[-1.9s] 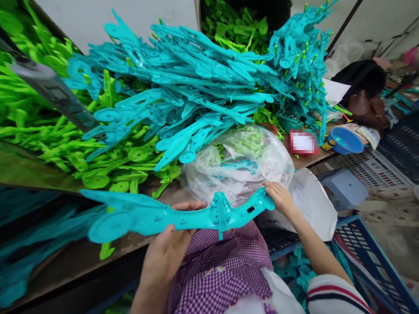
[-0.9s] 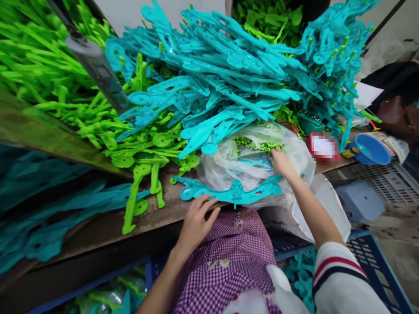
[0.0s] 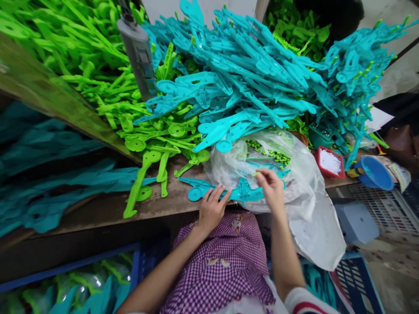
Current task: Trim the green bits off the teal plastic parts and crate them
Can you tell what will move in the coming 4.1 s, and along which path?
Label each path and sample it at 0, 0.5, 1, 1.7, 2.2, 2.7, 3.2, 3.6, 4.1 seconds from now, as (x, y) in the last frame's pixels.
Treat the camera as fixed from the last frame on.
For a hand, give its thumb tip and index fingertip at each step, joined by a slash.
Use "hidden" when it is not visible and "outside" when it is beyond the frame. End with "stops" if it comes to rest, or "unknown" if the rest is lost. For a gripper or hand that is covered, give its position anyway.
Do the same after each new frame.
long teal plastic part: (243, 191) (238, 195) (241, 192) (242, 191) (242, 191) (242, 191) (235, 190) stops
small green plastic peg: (255, 174) (218, 176) hidden hidden hidden hidden (184, 186) stops
left hand: (226, 201)/(233, 190) (226, 201)/(231, 193) (226, 203)/(229, 199) (225, 204)/(229, 201) (227, 203)/(230, 195) (224, 203)/(226, 201) (221, 204)/(225, 193) (250, 201)/(252, 189) (251, 199)/(254, 186)
right hand: (259, 174)/(257, 171) (218, 176)/(217, 172) (198, 186)/(194, 187) (195, 190)/(192, 190) (194, 190)/(196, 190) (194, 190)/(196, 187) (263, 160)/(261, 158) (270, 154)/(270, 155) (274, 169)/(273, 170)

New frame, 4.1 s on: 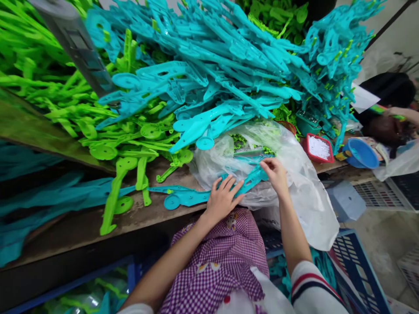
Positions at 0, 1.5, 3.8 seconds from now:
left hand: (243, 195)/(245, 182) (243, 194)/(245, 182) (230, 203)/(234, 189)
right hand: (263, 163)/(262, 163) (262, 169)/(261, 167) (353, 123)/(356, 120)

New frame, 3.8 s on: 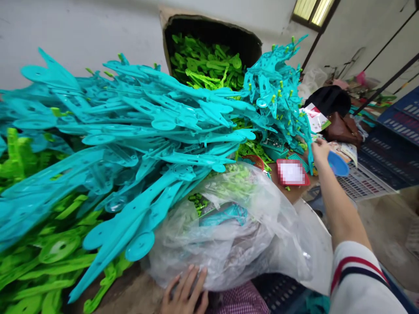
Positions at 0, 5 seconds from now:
left hand: (208, 292)/(207, 271) outside/(166, 304)
right hand: (314, 144)/(315, 140) (178, 89)/(161, 72)

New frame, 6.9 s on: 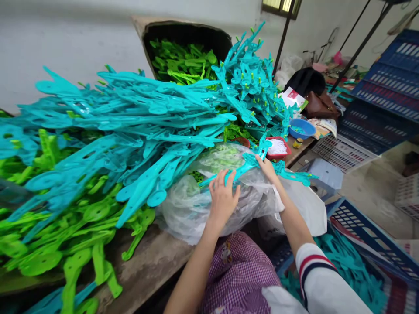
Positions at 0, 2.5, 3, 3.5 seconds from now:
long teal plastic part: (259, 160) hidden hidden (240, 213)
left hand: (237, 186)/(234, 173) (200, 256)/(200, 242) unknown

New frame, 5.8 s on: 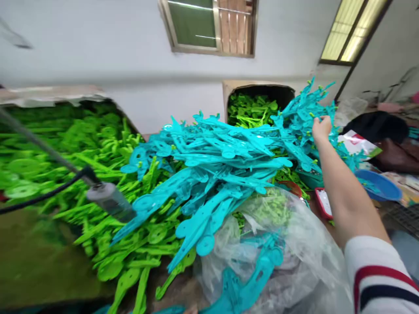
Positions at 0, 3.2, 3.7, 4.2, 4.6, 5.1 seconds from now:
long teal plastic part: (230, 292) (235, 300) (233, 293) (232, 288) (232, 296) (238, 297)
right hand: (320, 116)/(325, 119) outside/(230, 298) (409, 229)/(414, 221) (309, 264)/(299, 244) outside/(229, 298) (263, 272)/(256, 264)

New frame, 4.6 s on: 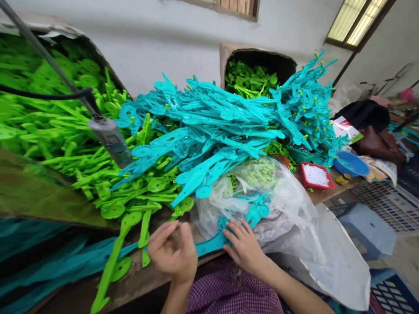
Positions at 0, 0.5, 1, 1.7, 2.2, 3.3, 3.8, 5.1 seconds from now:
handful of small green bits: hidden hidden (236, 178) (237, 182) (236, 185) (249, 216) (248, 216) (246, 230)
left hand: (189, 225)/(172, 229) (238, 188)/(242, 186) (237, 185)/(241, 186) (242, 182)/(239, 176) (238, 175)/(238, 181) (255, 217)/(255, 205) (255, 217)/(255, 206) (247, 210)/(258, 215)
right hand: (225, 246)/(222, 231) (251, 215)/(245, 211) (253, 225)/(247, 219) (240, 186)/(241, 181) (242, 181)/(241, 183) (263, 204)/(260, 202) (259, 208)/(256, 207) (248, 224)/(248, 221)

